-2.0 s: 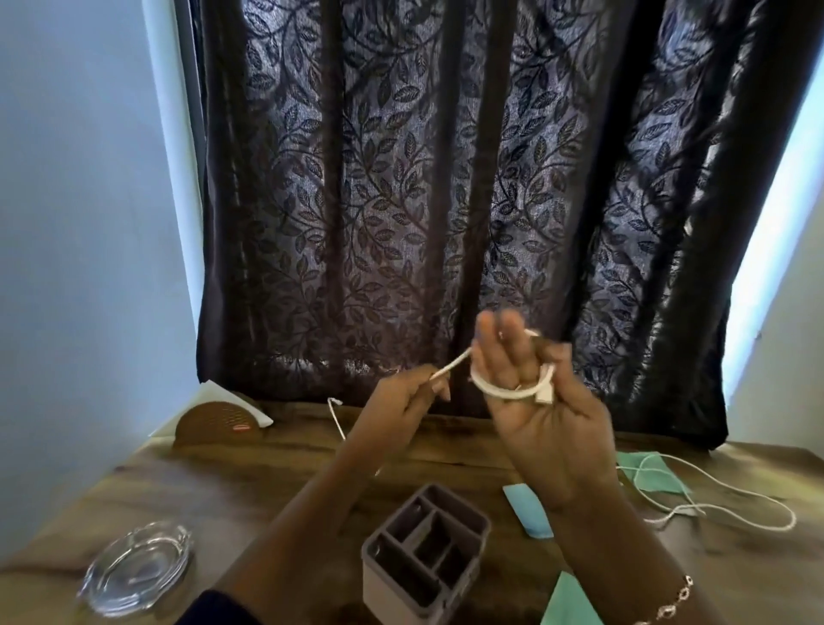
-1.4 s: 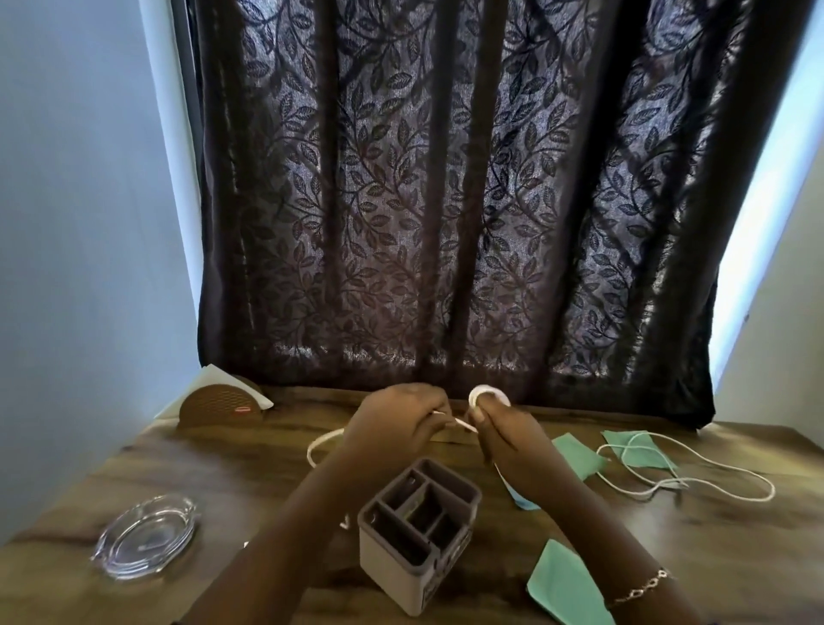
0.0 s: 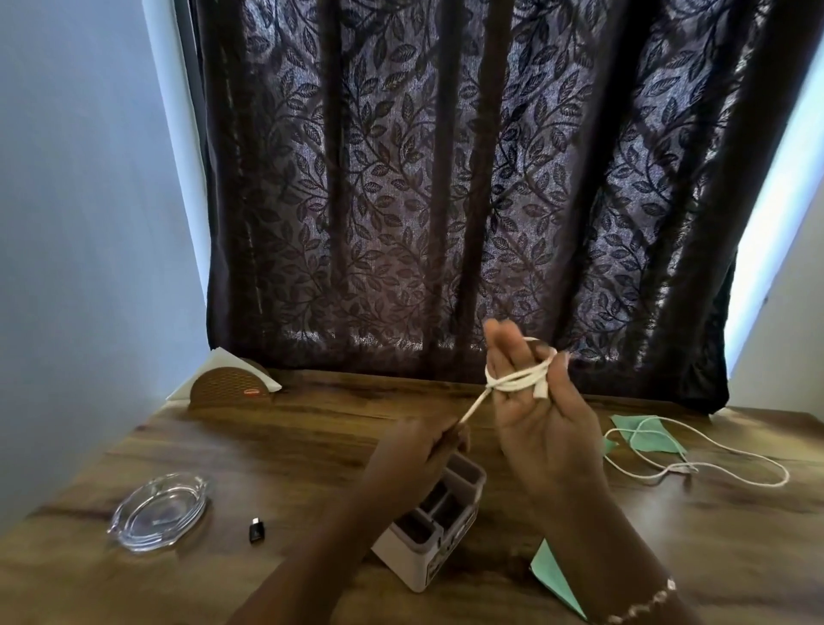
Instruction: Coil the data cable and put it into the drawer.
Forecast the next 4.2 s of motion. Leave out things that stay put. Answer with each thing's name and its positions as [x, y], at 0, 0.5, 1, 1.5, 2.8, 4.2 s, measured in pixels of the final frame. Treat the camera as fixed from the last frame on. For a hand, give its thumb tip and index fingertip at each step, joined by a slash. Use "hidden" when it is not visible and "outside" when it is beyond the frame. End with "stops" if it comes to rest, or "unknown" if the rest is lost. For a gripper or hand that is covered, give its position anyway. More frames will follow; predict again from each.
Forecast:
white data cable: [518, 378] [459, 479] [504, 392] [432, 514] [459, 490] [448, 521]
left hand: [465, 427]/[469, 445] [443, 419]/[437, 430] [449, 470]/[465, 466] [447, 445]/[456, 445] [445, 492]/[456, 477] [430, 510]/[418, 494]
right hand: [536, 345]/[508, 342] [455, 439]/[456, 483] [494, 380]/[474, 393] [442, 475]/[449, 507] [477, 436]/[461, 480] [452, 492]/[431, 507]

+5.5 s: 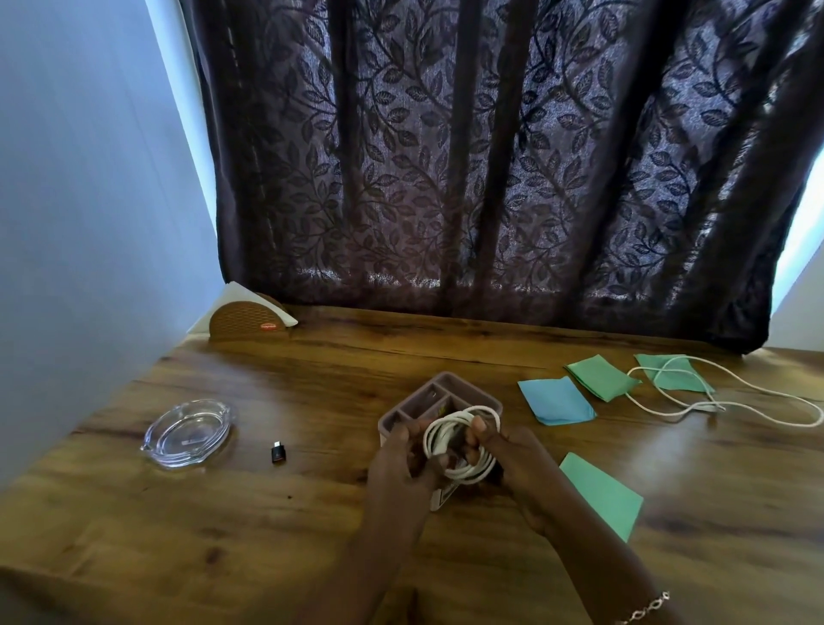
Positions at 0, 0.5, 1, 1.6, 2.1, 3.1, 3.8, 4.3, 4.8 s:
white data cable: [460, 446] [448, 451] [453, 447] [394, 459] [254, 490] [206, 495] [206, 495] hidden hidden
left hand: [443, 452]/[440, 424] [426, 447]/[420, 440] [423, 419]/[445, 415] [382, 461]/[381, 441] [236, 490]/[238, 449] [218, 475]/[218, 451] [443, 457]/[436, 403] [645, 447]/[618, 421] [710, 438]/[700, 397]
right hand: [472, 417]/[450, 435] [458, 426]/[440, 439] [467, 419]/[446, 435] [405, 443]/[388, 446] [274, 488]/[284, 453] [264, 489]/[266, 454] [448, 487]/[451, 415] [652, 459]/[648, 421] [742, 428]/[711, 395]

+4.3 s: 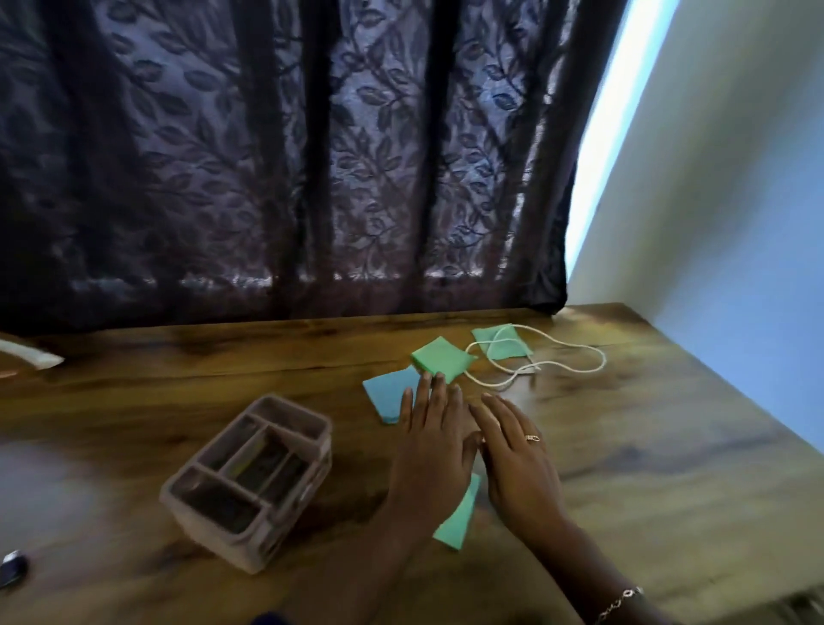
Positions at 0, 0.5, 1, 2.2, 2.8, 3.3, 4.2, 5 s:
white data cable: [530, 358] [530, 358] [533, 351] [534, 184] [410, 201] [427, 290] [493, 445] [514, 404]
left hand: [470, 434]/[450, 410] [528, 403]/[519, 366] [512, 394]/[514, 371] [459, 162]/[467, 139] [269, 157]/[269, 136] [484, 326]/[510, 261] [479, 451]/[490, 430] [452, 440]/[466, 449]
right hand: [479, 443]/[474, 405] [552, 386]/[528, 361] [542, 389]/[521, 356] [624, 263]/[618, 275] [597, 311]/[601, 337] [482, 294]/[483, 334] [565, 324]/[530, 312] [540, 340]/[522, 351]

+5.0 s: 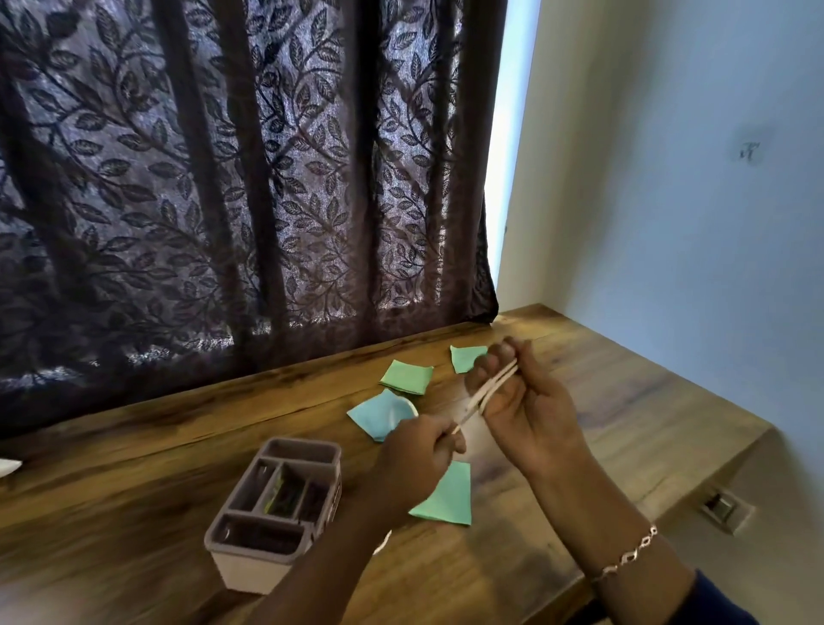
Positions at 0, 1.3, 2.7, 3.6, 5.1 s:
white data cable: [489, 388] [504, 349] [505, 395] [530, 397] [487, 475]
left hand: [452, 425]/[463, 430] [476, 416]/[463, 428] [495, 418]/[481, 425] [511, 440]/[511, 432] [472, 443]/[475, 441]
right hand: [505, 330]/[497, 338] [484, 343]/[464, 366] [485, 402]/[486, 440] [526, 370]/[511, 390] [482, 409]/[493, 474]

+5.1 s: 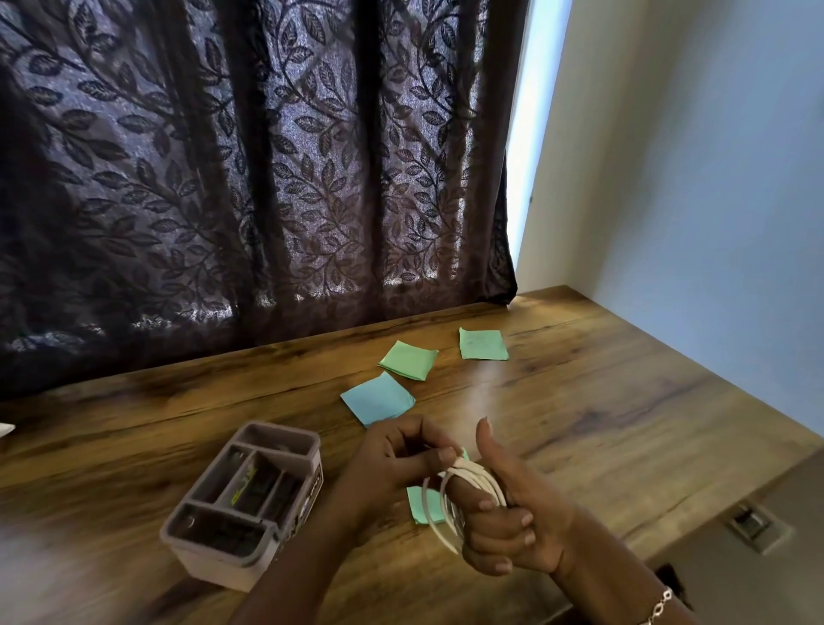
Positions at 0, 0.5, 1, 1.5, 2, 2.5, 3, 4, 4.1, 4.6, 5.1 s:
white data cable: [463, 496] [455, 510] [467, 506] [455, 465] [450, 457] [453, 432] [453, 426] [434, 403] [432, 402] [425, 408] [443, 413]
left hand: [453, 454]/[457, 452] [459, 458]/[459, 464] [467, 493]/[465, 470] [435, 445]/[427, 420] [430, 442]/[447, 428] [432, 406]/[437, 406] [447, 404]/[440, 398] [409, 375]/[421, 365] [415, 373]/[425, 365] [406, 364]/[413, 378] [429, 378]/[435, 387]
right hand: [465, 418]/[467, 500] [435, 444]/[458, 522] [449, 436]/[476, 515] [451, 406]/[447, 488] [444, 411]/[443, 482] [428, 410]/[431, 456] [429, 401]/[429, 438] [435, 393]/[415, 383] [439, 392]/[421, 378] [447, 388]/[443, 397] [465, 365]/[446, 373]

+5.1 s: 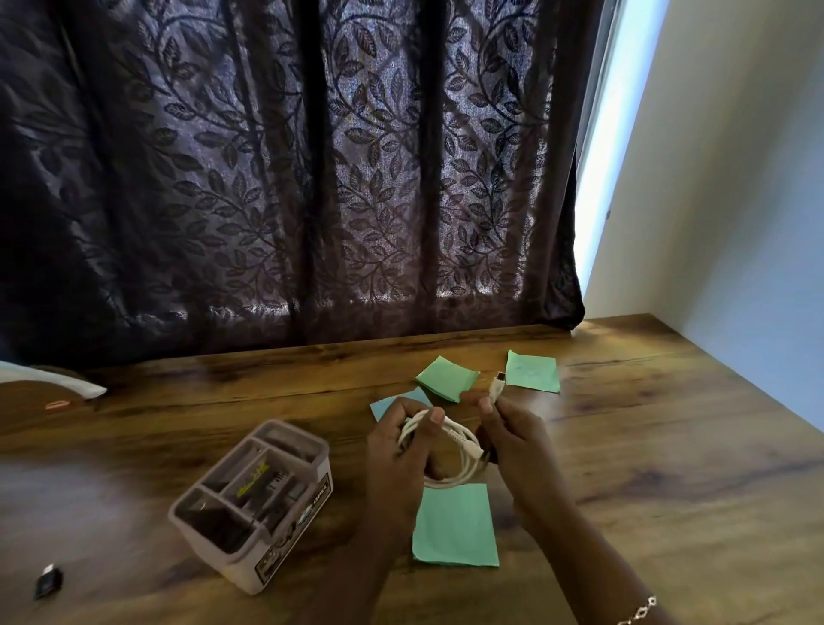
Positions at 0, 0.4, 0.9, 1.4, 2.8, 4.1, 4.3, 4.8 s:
white data cable: [445, 447] [451, 441] [460, 444] [462, 453] [437, 455] [445, 451] [448, 455] [402, 454]
left hand: [434, 406]/[439, 417] [435, 401]/[442, 406] [440, 404]/[453, 406] [446, 414]/[464, 406] [419, 420]/[426, 414] [430, 420]/[440, 417] [439, 423]/[452, 422] [377, 424]/[393, 421]
right hand: [480, 397]/[457, 402] [470, 412]/[462, 405] [477, 431]/[466, 430] [475, 448]/[456, 449] [439, 445]/[451, 442] [434, 454]/[434, 427] [443, 443]/[439, 421] [419, 449]/[400, 453]

